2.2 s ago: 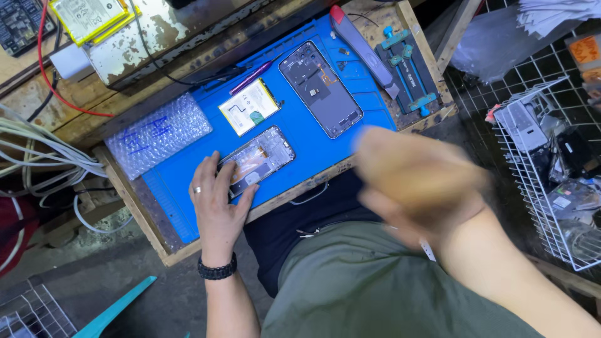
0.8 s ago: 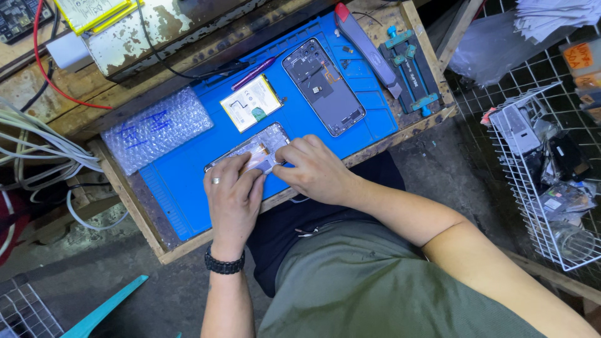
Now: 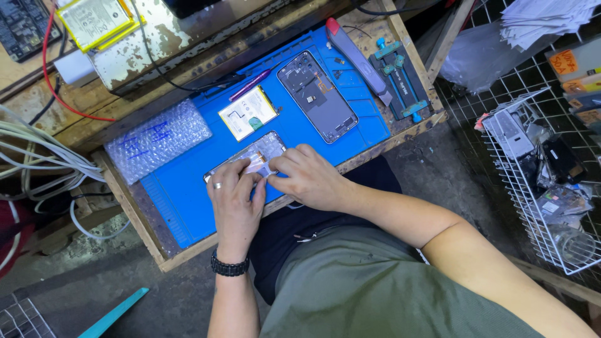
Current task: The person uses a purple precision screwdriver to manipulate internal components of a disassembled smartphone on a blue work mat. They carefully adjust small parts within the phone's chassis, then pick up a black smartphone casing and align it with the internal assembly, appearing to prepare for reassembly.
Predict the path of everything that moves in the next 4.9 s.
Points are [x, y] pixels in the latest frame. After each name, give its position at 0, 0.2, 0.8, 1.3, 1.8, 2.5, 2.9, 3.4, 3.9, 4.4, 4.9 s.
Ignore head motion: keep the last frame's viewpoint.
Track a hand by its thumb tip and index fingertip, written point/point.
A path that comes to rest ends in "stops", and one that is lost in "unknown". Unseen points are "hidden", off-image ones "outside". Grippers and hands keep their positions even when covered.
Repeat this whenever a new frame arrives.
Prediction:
purple precision screwdriver: [250, 85] [250, 85] [250, 85] [250, 85] [250, 85] [250, 85] [250, 85] [250, 85] [250, 85] [223, 72] [230, 84]
left hand: [265, 181]/[259, 178] [265, 181]/[257, 178] [261, 186]/[237, 158] [243, 165]/[223, 143] [231, 149]/[220, 132] [218, 90]/[213, 88] [211, 91]/[205, 87] [207, 94]/[199, 85] [209, 89]/[203, 81] [219, 90]/[209, 78] [238, 97]/[231, 80]
right hand: [281, 188]/[273, 180] [281, 187]/[273, 178] [266, 115]/[260, 101] [244, 93]/[247, 93] [254, 125]/[247, 111] [252, 87]/[256, 86] [259, 90]/[258, 90] [260, 91]/[256, 90] [261, 91]/[257, 89] [254, 85]/[240, 73] [240, 96]/[232, 85]

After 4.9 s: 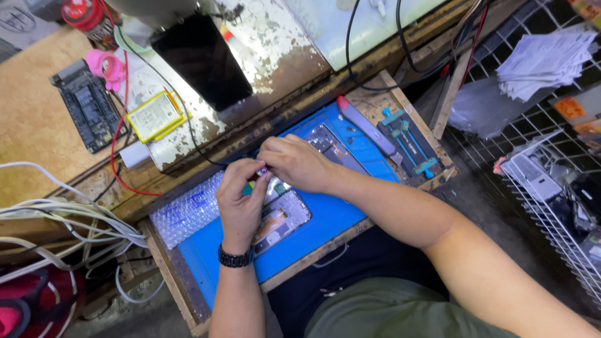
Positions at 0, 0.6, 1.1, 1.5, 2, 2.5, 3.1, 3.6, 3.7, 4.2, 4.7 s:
purple precision screwdriver: [262, 172] [266, 155] [260, 159] [252, 173] hidden hidden hidden [261, 159] [269, 163] [282, 167] [288, 151]
smartphone chassis frame: [276, 222] [276, 222] [276, 222] [276, 222] [276, 222] [276, 222] [276, 222] [276, 222] [276, 222] [284, 221] [290, 230]
left hand: [267, 175]/[261, 163] [248, 172]/[245, 165] [253, 174]/[251, 167] [261, 175]/[252, 160] [262, 177]/[259, 166] [264, 174]/[261, 167] [265, 170]/[262, 164] [252, 178]/[247, 177] [254, 186]/[249, 185] [289, 248]/[267, 216] [284, 251]/[279, 243]
right hand: [269, 173]/[261, 166] [266, 163]/[264, 151] [262, 166]/[261, 156] [263, 178]/[258, 166] [264, 187]/[251, 171] [268, 187]/[255, 175] [267, 178]/[250, 165] [257, 171]/[256, 160] [261, 174]/[259, 164] [268, 177]/[262, 166] [272, 159]/[268, 148]

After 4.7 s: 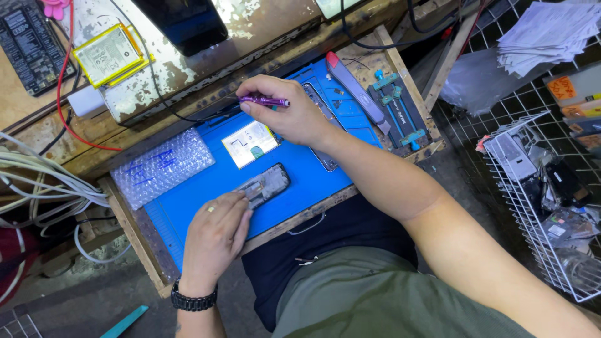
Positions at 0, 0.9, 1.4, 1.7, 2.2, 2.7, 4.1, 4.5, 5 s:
purple precision screwdriver: [263, 100] [262, 172] [268, 181] [267, 185] [274, 207] [267, 180] [326, 102] stops
smartphone chassis frame: [257, 189] [230, 192] [220, 201] [217, 207] [217, 219] [215, 213] [289, 161] [280, 153] [256, 141]
left hand: [250, 212]/[245, 202] [230, 189]/[230, 192] [206, 199]/[209, 197] [218, 223]/[207, 212] [219, 226]/[211, 221] [221, 217]/[207, 221] [312, 157]/[304, 140] [309, 155]/[304, 139] [292, 148]/[283, 113]
right hand: [243, 108]/[240, 95] [252, 196]/[239, 195] [254, 201]/[244, 199] [253, 203]/[243, 202] [256, 222]/[239, 221] [244, 199]/[231, 189] [299, 137]/[290, 136] [303, 144]/[295, 143] [289, 132]/[281, 124]

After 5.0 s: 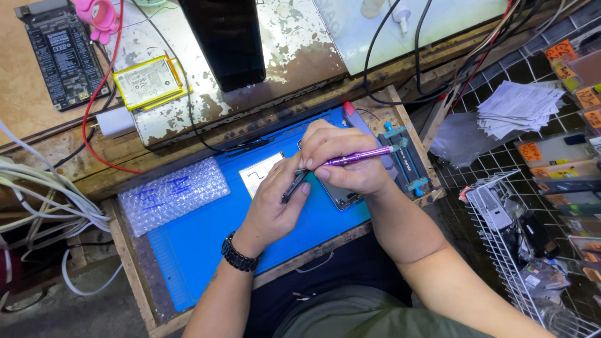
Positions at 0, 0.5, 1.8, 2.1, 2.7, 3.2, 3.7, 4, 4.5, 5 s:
purple precision screwdriver: [355, 157] [350, 132] [311, 177] [311, 172] [319, 160] [319, 174] [318, 176] [318, 180] [316, 182] [314, 162]
smartphone chassis frame: [296, 184] [301, 193] [243, 174] [244, 168] [252, 164] [244, 162] [244, 163] [244, 163] [251, 166] [274, 184]
left hand: [310, 187]/[306, 155] [311, 226]/[311, 162] [275, 170]/[226, 143] [280, 168]/[225, 135] [280, 170]/[233, 126] [269, 166]/[217, 130] [271, 166]/[218, 129] [270, 167]/[213, 132] [268, 166]/[227, 122] [276, 160]/[250, 130]
right hand: [320, 176]/[311, 168] [319, 138]/[313, 136] [279, 187]/[276, 180] [279, 180]/[275, 169] [284, 166]/[282, 157] [282, 175]/[283, 164] [282, 173]/[283, 163] [282, 175]/[283, 165] [281, 175]/[282, 164] [285, 159]/[282, 146]

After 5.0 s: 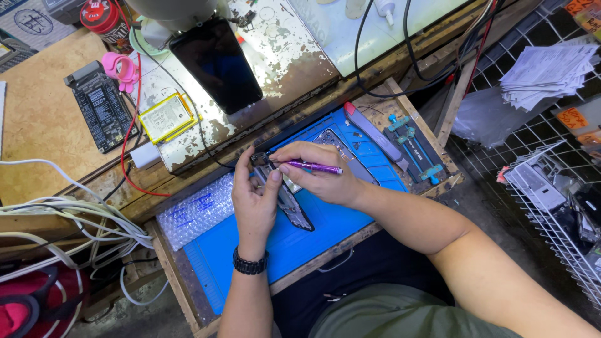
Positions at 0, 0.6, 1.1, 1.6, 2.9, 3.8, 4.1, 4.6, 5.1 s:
purple precision screwdriver: [311, 166] [301, 183] [298, 189] [293, 196] [291, 207] stops
smartphone chassis frame: [282, 192] [286, 199] [278, 193] [260, 189] [233, 186] [218, 181] [210, 181] [204, 182] [216, 183]
left hand: [278, 170]/[253, 147] [259, 165]/[258, 158] [245, 163]/[244, 159] [227, 163]/[229, 160] [189, 168]/[194, 163] [164, 172]/[172, 164] [153, 177]/[164, 167] [147, 182]/[160, 171] [165, 177]/[175, 167]
right hand: [284, 168]/[278, 158] [275, 182]/[273, 172] [271, 187]/[271, 179] [266, 196]/[266, 186] [267, 208]/[262, 197] [265, 203]/[260, 194] stops

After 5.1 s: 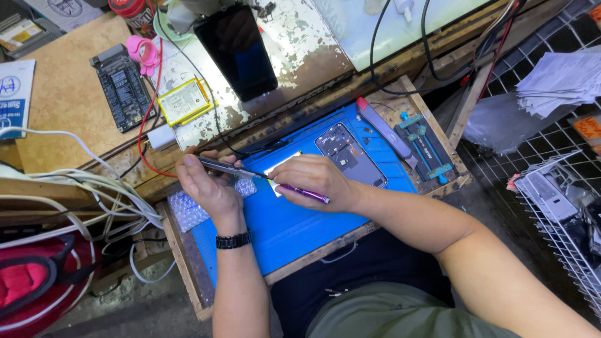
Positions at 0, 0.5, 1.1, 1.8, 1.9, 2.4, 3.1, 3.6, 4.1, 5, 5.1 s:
purple precision screwdriver: [301, 192] [303, 193] [307, 191] [307, 188] [308, 188] [310, 181] [310, 178] [314, 179] [316, 190] [327, 193] [328, 195]
smartphone chassis frame: [231, 169] [250, 171] [257, 172] [241, 167] [240, 168] [233, 163] [227, 163] [223, 167] [259, 170] [265, 168] [265, 169]
left hand: [184, 159]/[194, 151] [212, 159]/[217, 148] [223, 157]/[217, 149] [196, 161]/[195, 155] [194, 161]/[193, 154] [183, 161]/[189, 158] [174, 165]/[184, 158] [169, 166]/[179, 159] [240, 162]/[218, 148] [287, 178]/[234, 151] [288, 178]/[233, 150]
right hand: [278, 189]/[276, 181] [278, 191]/[277, 182] [280, 190]/[281, 181] [282, 186]/[283, 177] [283, 186]/[284, 177] [286, 182]/[287, 173] [285, 177]/[285, 168] [287, 178]/[285, 167] [288, 185]/[288, 174] [297, 190]/[299, 180] [298, 190]/[300, 180]

